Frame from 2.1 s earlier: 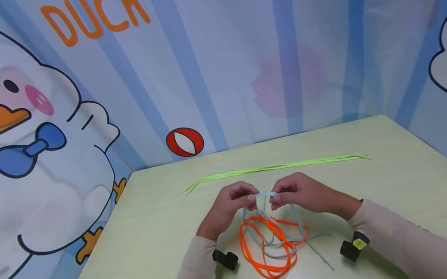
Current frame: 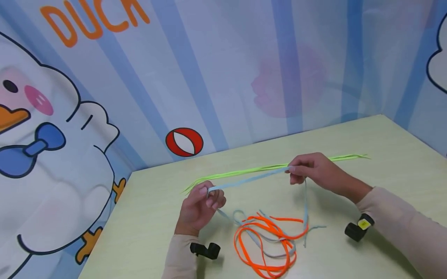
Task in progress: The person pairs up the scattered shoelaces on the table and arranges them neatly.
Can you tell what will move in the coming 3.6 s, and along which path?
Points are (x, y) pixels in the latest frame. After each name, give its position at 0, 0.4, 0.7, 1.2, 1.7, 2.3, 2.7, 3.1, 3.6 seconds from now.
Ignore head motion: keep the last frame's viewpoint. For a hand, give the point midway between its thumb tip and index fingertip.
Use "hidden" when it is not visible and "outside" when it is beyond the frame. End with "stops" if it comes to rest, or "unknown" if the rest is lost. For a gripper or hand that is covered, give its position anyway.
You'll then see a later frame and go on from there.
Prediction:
light blue shoelace: (251, 179) (249, 174) (249, 173) (248, 168) (248, 165) (251, 165) (254, 166) (258, 168) (261, 173)
left hand: (211, 190) (202, 185) (196, 183) (191, 177) (189, 176) (191, 173) (195, 175) stops
right hand: (284, 170) (287, 169) (287, 168) (292, 160) (294, 156) (301, 152) (305, 151) (311, 151) (313, 155)

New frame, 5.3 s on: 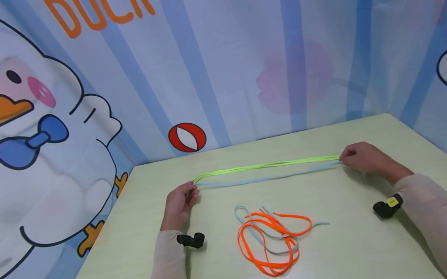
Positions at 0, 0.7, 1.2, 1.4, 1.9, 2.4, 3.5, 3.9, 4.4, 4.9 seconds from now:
left hand: (195, 179) (193, 182) (189, 186) (189, 186) (183, 182) (195, 177) (231, 195) (235, 202) (234, 205) (237, 196)

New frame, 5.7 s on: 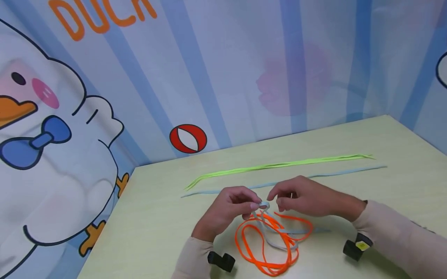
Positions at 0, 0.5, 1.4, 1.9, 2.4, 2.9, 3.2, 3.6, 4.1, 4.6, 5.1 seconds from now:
light blue shoelace: (263, 219) (268, 205) (268, 199) (266, 195) (264, 187) (262, 183) (262, 180) (262, 177) (259, 172) (258, 169) (257, 167)
left hand: (255, 199) (258, 199) (258, 197) (251, 200) (240, 196) (235, 192) (233, 192) (230, 189) (218, 181) (214, 178) (210, 176)
right hand: (270, 196) (267, 203) (276, 199) (281, 191) (285, 182) (288, 176) (289, 173) (291, 170) (296, 167) (297, 164) (301, 161)

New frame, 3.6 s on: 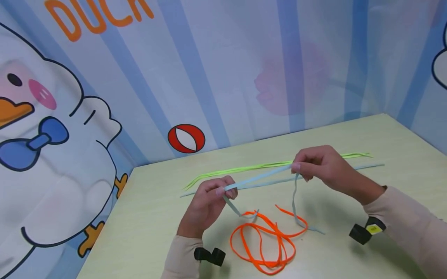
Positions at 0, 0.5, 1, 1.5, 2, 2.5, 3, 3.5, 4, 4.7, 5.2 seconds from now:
light blue shoelace: (260, 177) (257, 171) (256, 169) (255, 166) (255, 164) (254, 164) (252, 161) (252, 160) (254, 162) (257, 163) (258, 164)
left hand: (227, 189) (216, 181) (212, 178) (208, 176) (206, 174) (202, 172) (194, 172) (191, 171) (193, 171) (188, 173) (189, 174)
right hand: (289, 169) (293, 166) (294, 163) (299, 160) (300, 157) (302, 156) (302, 150) (300, 148) (305, 147) (311, 145) (314, 146)

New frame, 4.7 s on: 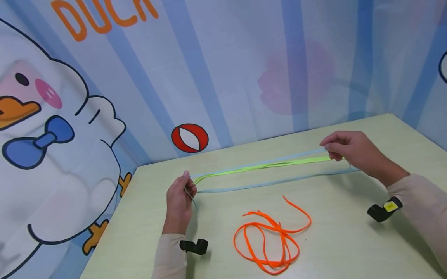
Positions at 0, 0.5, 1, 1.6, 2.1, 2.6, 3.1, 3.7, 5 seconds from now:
light blue shoelace: (261, 163) (262, 164) (264, 166) (267, 172) (270, 178) (272, 182) (273, 182) stops
left hand: (191, 172) (192, 173) (195, 173) (194, 176) (195, 181) (195, 184) (195, 186) (191, 185) (191, 179)
right hand: (316, 145) (319, 147) (322, 149) (327, 154) (331, 158) (333, 163) (336, 164) (340, 162) (326, 160)

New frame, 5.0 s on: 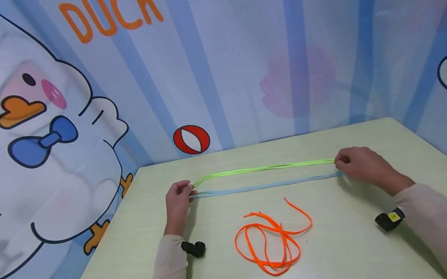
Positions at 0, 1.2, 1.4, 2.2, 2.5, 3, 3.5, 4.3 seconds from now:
orange shoelace: (235, 241) (235, 241) (235, 241) (235, 241) (236, 240) (237, 241) (239, 237) (241, 219)
left hand: (193, 180) (215, 182) (217, 182) (227, 186) (232, 188) (249, 197) (264, 206) (252, 201)
right hand: (327, 163) (291, 194) (287, 202) (286, 225) (288, 228) (289, 229) (280, 217) (280, 195)

